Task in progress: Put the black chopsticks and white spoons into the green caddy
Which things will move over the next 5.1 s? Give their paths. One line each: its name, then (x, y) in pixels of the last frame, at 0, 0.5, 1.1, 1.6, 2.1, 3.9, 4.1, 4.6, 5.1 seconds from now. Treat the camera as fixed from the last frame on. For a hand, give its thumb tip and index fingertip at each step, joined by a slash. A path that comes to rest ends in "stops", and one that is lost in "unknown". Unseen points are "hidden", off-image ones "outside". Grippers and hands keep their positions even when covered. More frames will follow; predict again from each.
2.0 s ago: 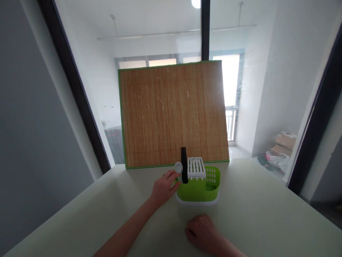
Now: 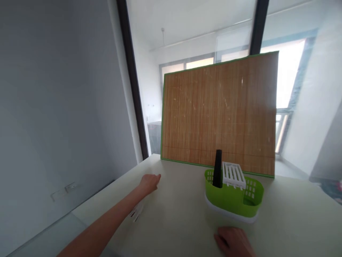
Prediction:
bunch of white spoons: (139, 210) (134, 222) (139, 206) stops
bunch of black chopsticks: (218, 169) (218, 169) (218, 169) (218, 169) (216, 170) (121, 197) (122, 198) (119, 199) (111, 212)
left hand: (156, 187)/(158, 181) (154, 193)/(153, 190) (163, 178)/(157, 177) (221, 153)/(219, 154) (220, 159)/(217, 164) (131, 192)/(127, 196) (131, 191)/(126, 196) (130, 189)/(125, 195) (202, 195)/(205, 192)

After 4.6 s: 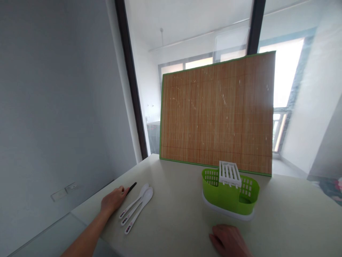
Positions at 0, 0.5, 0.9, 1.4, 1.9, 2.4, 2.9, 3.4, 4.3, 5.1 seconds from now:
green caddy: (229, 195) (229, 195) (227, 192) (201, 176) (169, 170) (142, 165) stops
bunch of white spoons: (137, 206) (137, 206) (137, 206) (137, 206) (137, 206) (137, 206) (137, 206) (137, 206) (139, 203) (159, 202)
bunch of black chopsticks: (119, 198) (108, 213) stops
left hand: (129, 188)/(124, 194) (199, 194)/(202, 191) (248, 212)/(248, 209) (208, 184)/(207, 185) unknown
right hand: (213, 235)/(217, 242) (214, 235)/(216, 241) (217, 237)/(212, 225) (214, 234)/(217, 240) stops

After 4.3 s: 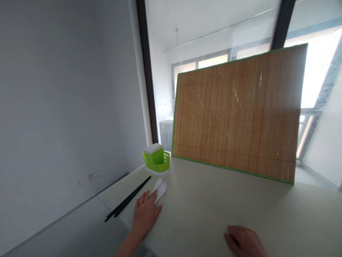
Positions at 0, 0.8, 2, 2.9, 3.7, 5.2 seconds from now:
bunch of white spoons: (156, 194) (173, 196) (243, 250) stops
bunch of black chopsticks: (128, 200) (128, 200) (128, 200) (137, 197) (209, 230) (235, 235)
left hand: (159, 204)/(156, 191) (165, 205)/(169, 198) outside/(229, 235) (140, 197)/(136, 197) (207, 245)/(207, 237) (166, 166)/(166, 168)
right hand: (227, 234)/(232, 242) (228, 231)/(230, 236) (236, 226)/(235, 228) (237, 228)/(236, 227) (234, 229)/(233, 227) (228, 240)/(221, 235)

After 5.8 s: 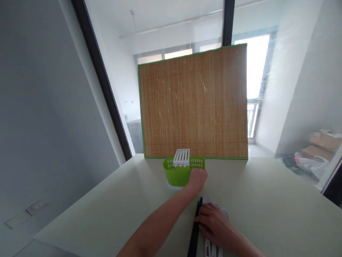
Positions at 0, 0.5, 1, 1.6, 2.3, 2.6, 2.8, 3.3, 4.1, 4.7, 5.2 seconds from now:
green caddy: (183, 172) (203, 174) stops
pair of black chopsticks: hidden hidden hidden hidden (190, 222) (191, 223) (191, 228) (187, 229) (166, 209) (189, 205) (186, 202)
left hand: (201, 175)/(202, 176) (222, 179)/(223, 180) (224, 185)/(225, 183) (189, 237)/(188, 234) (188, 234)/(188, 229) (194, 232)/(189, 229) (194, 234)/(189, 229) (186, 229)/(184, 228) (166, 210)/(168, 210) (190, 206)/(193, 204) (188, 205)/(189, 203)
right hand: (200, 226)/(194, 225) (200, 227)/(193, 223) (202, 227)/(197, 224) (201, 225)/(194, 223) (202, 223)/(197, 222) (203, 224)/(198, 223) (203, 223)/(198, 222) (198, 230)/(194, 226) (200, 225)/(197, 222) (194, 221)/(192, 212) (187, 219)/(187, 221)

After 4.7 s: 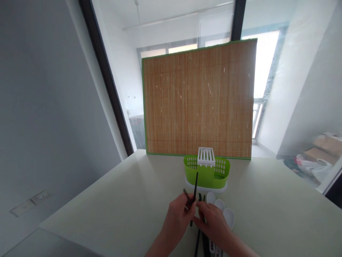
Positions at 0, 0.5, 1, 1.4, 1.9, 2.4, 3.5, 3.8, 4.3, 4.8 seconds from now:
pair of black chopsticks: (192, 202) (189, 199) (191, 202) (184, 146) (196, 153) stops
pair of black chopsticks: hidden hidden hidden hidden hidden hidden (187, 218) (173, 211) (173, 195) (190, 200)
left hand: (193, 203)/(196, 201) (192, 203)/(192, 200) (194, 203)/(195, 202) (186, 148)/(185, 146) (196, 154)/(196, 153) (193, 156)/(196, 149) (183, 223)/(186, 213) (169, 214)/(173, 214) (174, 197)/(175, 199) (193, 203)/(193, 195)
right hand: (196, 217)/(194, 209) (189, 216)/(189, 217) (191, 221)/(191, 223) (197, 212)/(195, 214) (195, 214)/(196, 218) (195, 214)/(197, 218) (197, 215)/(194, 216) (193, 227)/(194, 228) (195, 219)/(194, 222) (194, 226)/(192, 223)

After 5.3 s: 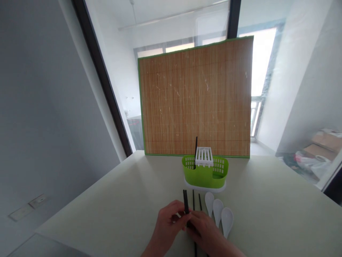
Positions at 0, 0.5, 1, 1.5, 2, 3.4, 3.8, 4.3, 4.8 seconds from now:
bunch of black chopsticks: (198, 227) (198, 227) (198, 227) (198, 227) (198, 227) (169, 214) (187, 208) (192, 209) (200, 213)
pair of black chopsticks: (187, 210) (177, 147) (188, 139) (194, 152) stops
left hand: (190, 216)/(191, 215) (182, 150)/(181, 148) (188, 140)/(186, 139) (194, 156)/(193, 154) (193, 153)/(191, 147) (171, 208)/(171, 210) (189, 204)/(191, 204) (194, 212)/(199, 207) (201, 216)/(206, 216)
right hand: (191, 229)/(187, 229) (193, 220)/(190, 223) (193, 221)/(192, 223) (193, 223)/(191, 225) (193, 221)/(191, 223) (198, 212)/(193, 212) (191, 225)/(190, 225) (194, 214)/(192, 220) (198, 220)/(195, 225)

